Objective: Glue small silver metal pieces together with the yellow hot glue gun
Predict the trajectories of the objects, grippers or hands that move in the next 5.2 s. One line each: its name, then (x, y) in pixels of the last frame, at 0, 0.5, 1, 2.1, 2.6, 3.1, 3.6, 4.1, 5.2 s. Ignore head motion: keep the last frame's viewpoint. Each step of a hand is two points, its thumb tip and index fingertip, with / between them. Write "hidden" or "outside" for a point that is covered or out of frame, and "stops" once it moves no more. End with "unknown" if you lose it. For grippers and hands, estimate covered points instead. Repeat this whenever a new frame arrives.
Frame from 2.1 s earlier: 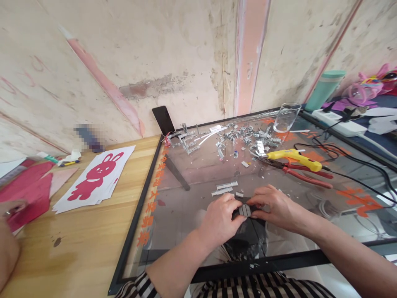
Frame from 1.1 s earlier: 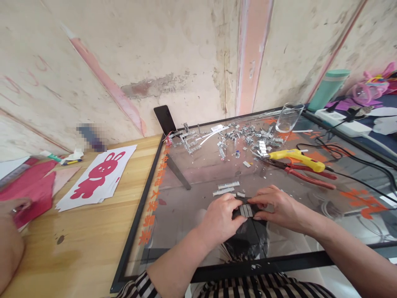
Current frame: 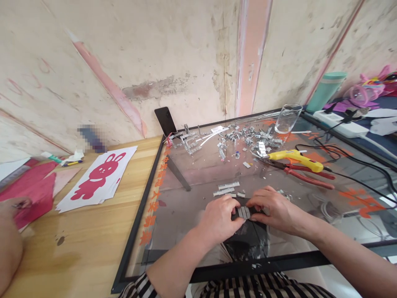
right hand: (251, 215)/(248, 210) (251, 213)/(245, 205) (250, 211)/(248, 210) (255, 197)/(255, 199) (261, 189)/(260, 191) (261, 187)/(258, 189) (257, 190)/(254, 193) (248, 208)/(247, 205) (251, 208)/(244, 206)

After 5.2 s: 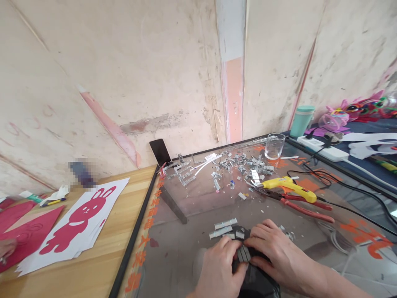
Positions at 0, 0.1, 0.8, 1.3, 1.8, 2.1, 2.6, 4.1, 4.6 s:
left hand: (238, 264)/(244, 253) (239, 264)/(244, 254) (244, 270)/(244, 248) (245, 271)/(243, 247) (244, 270)/(244, 250) stops
right hand: (254, 254)/(245, 252) (253, 255)/(245, 252) (240, 159)/(240, 155) (233, 158)/(234, 156) (241, 151)/(238, 151) (240, 148)/(238, 148) (239, 149)/(237, 151) (246, 142)/(245, 142) (247, 164)/(247, 163)

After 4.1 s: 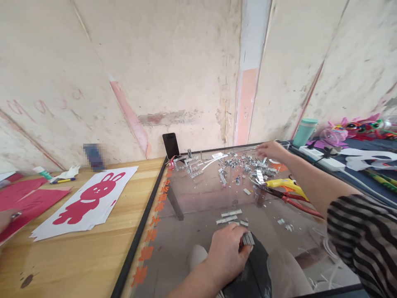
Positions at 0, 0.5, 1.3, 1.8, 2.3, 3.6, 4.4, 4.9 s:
short silver metal strip: hidden hidden (256, 228) (255, 229) (252, 233) (258, 235) (257, 236) (256, 238)
left hand: (247, 247)/(248, 238) (247, 246)/(249, 236) (254, 229)/(248, 232) (256, 233)/(250, 230) (256, 233)/(250, 230) (250, 244)/(248, 236) (259, 234)/(255, 236) (260, 232)/(253, 244)
right hand: (255, 143)/(253, 142) (255, 160)/(255, 160) (254, 231)/(242, 227) (260, 234)/(251, 227) (257, 239)/(243, 226) (264, 239)/(256, 233) (265, 243)/(256, 233) (263, 245)/(253, 233)

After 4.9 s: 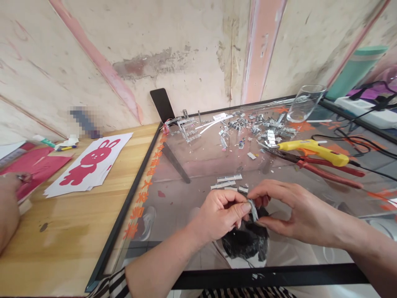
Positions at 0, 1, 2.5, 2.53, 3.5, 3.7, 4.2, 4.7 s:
left hand: (259, 205)/(248, 216) (251, 197)/(244, 204) (251, 205)/(248, 210) (251, 205)/(248, 210) (247, 212)/(248, 212) (242, 214)/(245, 212) (251, 209)/(249, 207) (254, 207)/(249, 204)
right hand: (262, 216)/(251, 204) (255, 215)/(248, 199) (257, 203)/(250, 205) (256, 203)/(250, 205) (256, 207)/(248, 210) (254, 209)/(247, 213) (257, 202)/(254, 205) (259, 201)/(255, 205)

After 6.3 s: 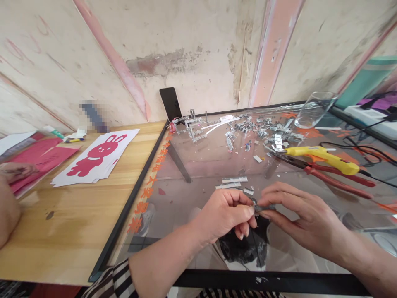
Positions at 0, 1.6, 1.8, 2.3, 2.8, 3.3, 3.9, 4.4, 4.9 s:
short silver metal strip: (258, 209) (304, 167) (286, 181) (283, 192) (280, 190) (277, 195) (274, 202) (267, 202) (265, 203)
left hand: (258, 212)/(253, 213) (239, 181)/(237, 187) (245, 191)/(242, 192) (258, 163)/(256, 158) (255, 133)/(250, 136) (264, 119)/(258, 96) (251, 220)/(250, 208) (255, 218)/(253, 203) (255, 219)/(254, 208)
right hand: (265, 208)/(261, 208) (294, 173)/(292, 169) (275, 186)/(273, 182) (279, 196)/(267, 197) (285, 190)/(270, 190) (285, 182)/(273, 182) (281, 206)/(266, 195) (277, 201)/(275, 206) (272, 209)/(262, 206)

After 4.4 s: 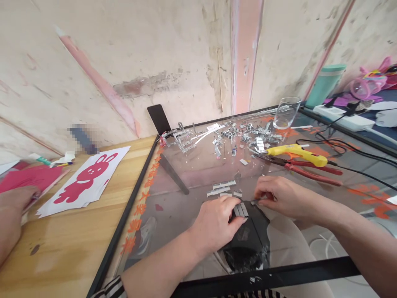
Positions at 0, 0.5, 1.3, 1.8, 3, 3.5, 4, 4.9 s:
short silver metal strip: (254, 202) (251, 203) (260, 200) (260, 201) (248, 211) (248, 210) (248, 205) (241, 209)
left hand: (244, 219)/(242, 205) (245, 220)/(244, 209) (241, 222)/(242, 212) (242, 222)/(241, 212) (243, 222)/(241, 213) (243, 222)/(239, 219) (239, 223)/(241, 212) (243, 211)/(241, 214)
right hand: (262, 200)/(261, 205) (258, 207)/(250, 206) (261, 197)/(267, 205) (266, 203)/(256, 204) (255, 213)/(249, 211) (254, 213)/(248, 212) (254, 208)/(248, 203) (250, 220)/(242, 208)

